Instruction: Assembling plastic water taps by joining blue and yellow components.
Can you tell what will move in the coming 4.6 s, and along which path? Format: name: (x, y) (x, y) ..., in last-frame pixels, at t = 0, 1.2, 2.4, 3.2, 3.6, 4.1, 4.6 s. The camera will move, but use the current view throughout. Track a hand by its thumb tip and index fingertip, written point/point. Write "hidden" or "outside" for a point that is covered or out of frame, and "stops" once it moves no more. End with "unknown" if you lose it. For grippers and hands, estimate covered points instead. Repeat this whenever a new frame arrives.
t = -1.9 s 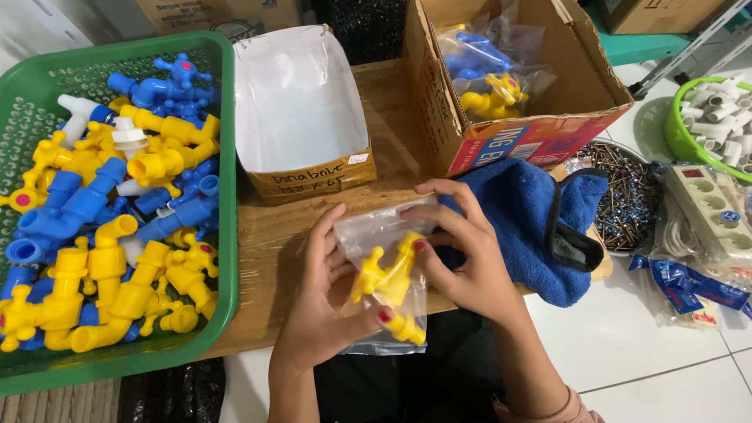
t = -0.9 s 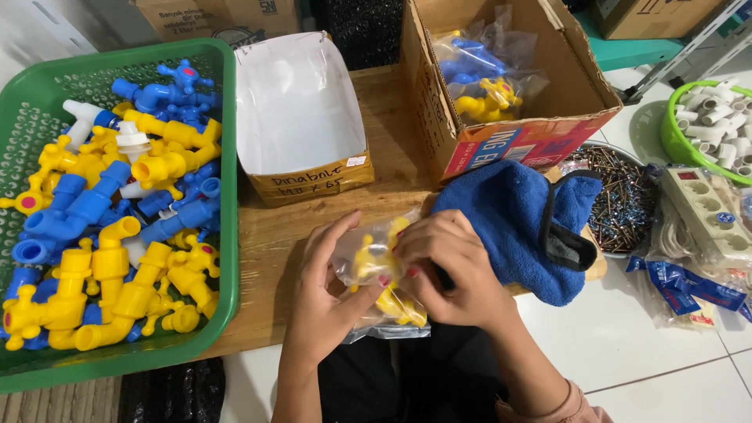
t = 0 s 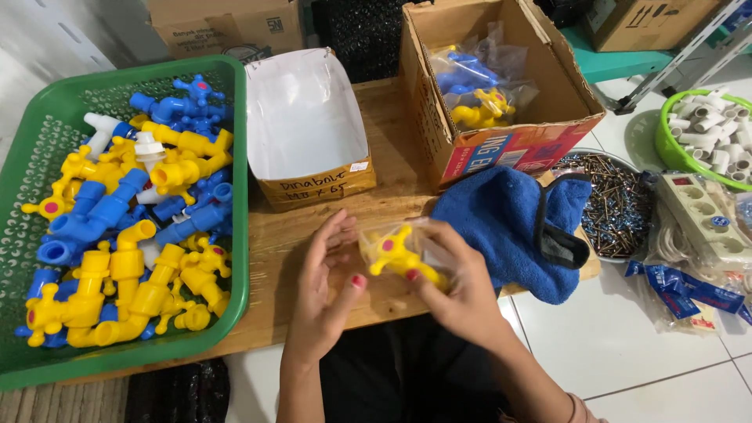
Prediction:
yellow tap in clear plastic bag: (403, 256) (414, 243) (418, 304) (413, 251) (400, 253) (390, 274) (401, 281)
left hand: (363, 275)/(342, 214) (393, 289)/(359, 220) (399, 340)/(409, 256) (399, 305)/(354, 226) (423, 346)/(360, 218) (361, 304)/(350, 222) (376, 317)/(365, 234)
right hand: (414, 272)/(410, 232) (427, 253)/(439, 214) (434, 301)/(421, 271) (427, 267)/(436, 224) (431, 311)/(411, 221) (473, 235)/(478, 234) (511, 233)/(507, 233)

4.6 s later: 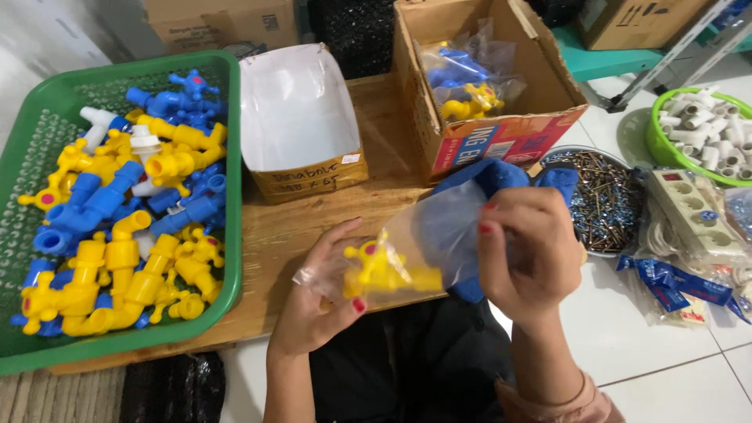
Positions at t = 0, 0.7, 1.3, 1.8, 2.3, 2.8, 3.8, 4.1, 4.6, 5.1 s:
yellow tap in clear plastic bag: (390, 266) (425, 348) (414, 273) (383, 253) (376, 261) (367, 258) (352, 257) (354, 251) (427, 230) (511, 38)
left hand: (366, 300)/(357, 223) (409, 406)/(421, 232) (392, 313)/(396, 258) (351, 267)/(380, 235) (352, 292)/(359, 295) (339, 310)/(350, 304) (356, 306)/(364, 283) (364, 291)/(362, 278) (432, 188)/(431, 147) (499, 62)/(498, 22)
right hand: (493, 216)/(490, 217) (507, 367)/(456, 354) (450, 200)/(444, 153) (393, 291)/(392, 280) (405, 325)/(391, 308) (420, 289)/(404, 286) (361, 347)/(373, 293) (377, 288)/(376, 270) (444, 203)/(443, 204) (554, 45)/outside

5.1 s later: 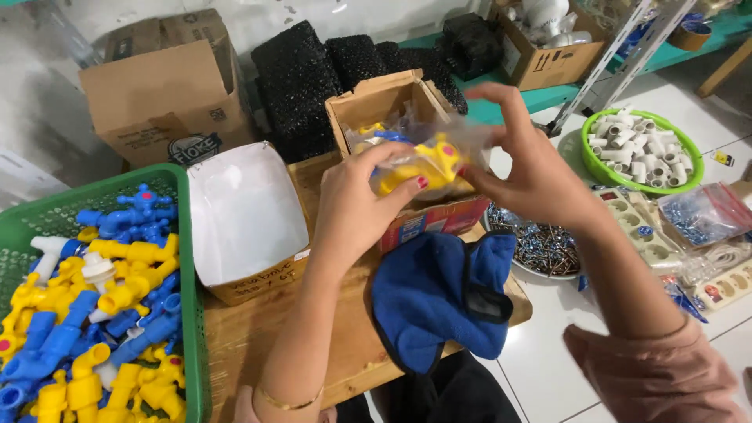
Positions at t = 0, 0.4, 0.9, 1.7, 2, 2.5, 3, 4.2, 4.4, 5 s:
yellow tap in clear plastic bag: (425, 165) (449, 151) (470, 114) (449, 120) (449, 140) (454, 139) (417, 194) hidden hidden (438, 170)
left hand: (419, 184)/(413, 151) (445, 165)/(439, 142) (435, 153)/(413, 205) (446, 194)/(431, 194) (430, 203)/(427, 212) (371, 179)/(393, 167) (415, 178)/(404, 158) (466, 205)/(438, 233) (476, 222)/(434, 229) (460, 221)/(432, 234)
right hand: (462, 167)/(466, 101) (459, 180)/(426, 91) (495, 111)/(480, 86) (469, 109)/(462, 89) (469, 135)/(460, 111) (477, 136)/(464, 119) (421, 209)/(417, 184) (427, 174)/(428, 164) (428, 175)/(424, 162) (447, 186)/(439, 163)

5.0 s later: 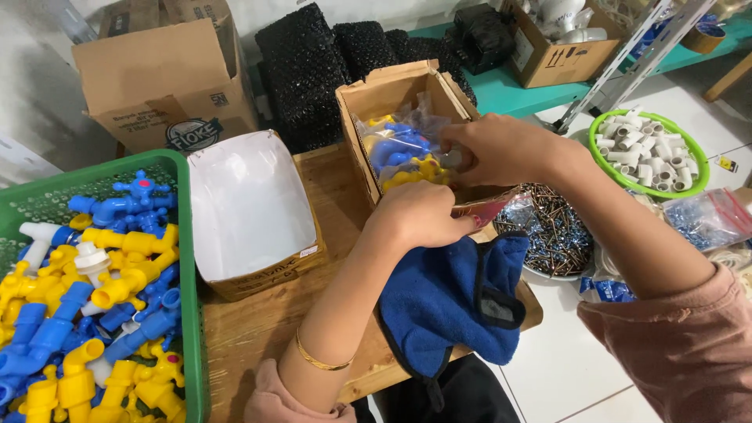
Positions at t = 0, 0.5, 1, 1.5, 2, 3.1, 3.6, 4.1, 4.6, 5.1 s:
yellow tap in clear plastic bag: (449, 162) (436, 177) (436, 182) (434, 189) hidden hidden hidden hidden hidden hidden
left hand: (472, 217)/(441, 230) (416, 186)/(416, 179) (420, 167)/(420, 150) (376, 117)/(398, 100) (383, 105)/(397, 100) (417, 113)/(386, 110) (433, 135)/(392, 105) (438, 157)/(412, 116) (432, 130)/(401, 120) (404, 137)/(395, 122)
right hand: (458, 180)/(450, 155) (453, 193)/(452, 177) (449, 176)/(452, 155) (450, 203)/(434, 171) (439, 198)/(424, 155) (447, 198)/(438, 182) (446, 199)/(443, 181) (449, 191)/(427, 150) (457, 187)/(430, 147) (434, 171)/(400, 169)

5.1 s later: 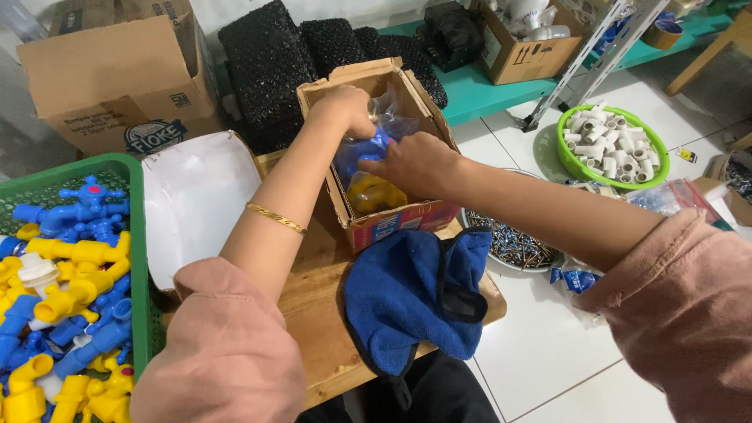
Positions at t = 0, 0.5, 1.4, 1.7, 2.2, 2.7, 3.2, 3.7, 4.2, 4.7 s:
left hand: (370, 133)/(362, 118) (358, 126)/(365, 117) (366, 159)/(371, 139) (366, 159)/(370, 141) (339, 118)/(364, 111) (372, 134)/(385, 127) (389, 160)/(381, 156) (469, 189)/(452, 182) (470, 169)/(438, 170) (449, 159)/(409, 181)
right hand: (398, 167)/(365, 166) (380, 165)/(371, 159) (399, 170)/(384, 151) (405, 183)/(380, 146) (406, 194)/(385, 138) (405, 191)/(394, 147) (409, 189)/(401, 143) (408, 151)/(405, 141) (413, 168)/(404, 142) (442, 156)/(418, 126)

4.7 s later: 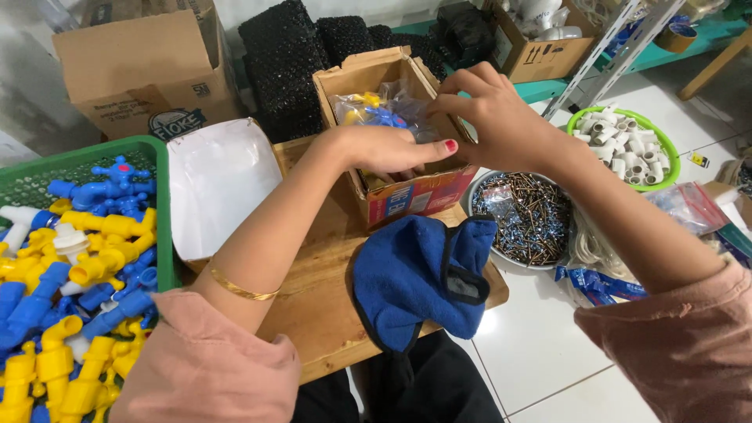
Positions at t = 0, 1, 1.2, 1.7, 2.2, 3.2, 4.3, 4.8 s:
blue plastic tap: (123, 310) (123, 310) (123, 310) (123, 310) (115, 311) (105, 315) (50, 337) (130, 383)
left hand: (460, 143)/(421, 169) (256, 300)/(232, 271) (174, 315)/(169, 278) (140, 302)/(139, 272) (142, 313)/(132, 279) (119, 324)/(115, 287) (58, 333)/(53, 298) (151, 387)/(150, 375)
right hand: (453, 145)/(431, 115) (240, 308)/(210, 280) (162, 343)/(109, 310) (170, 289)/(154, 266) (158, 301)/(145, 273) (160, 297)/(141, 273) (130, 299)/(92, 286) (211, 336)/(154, 326)

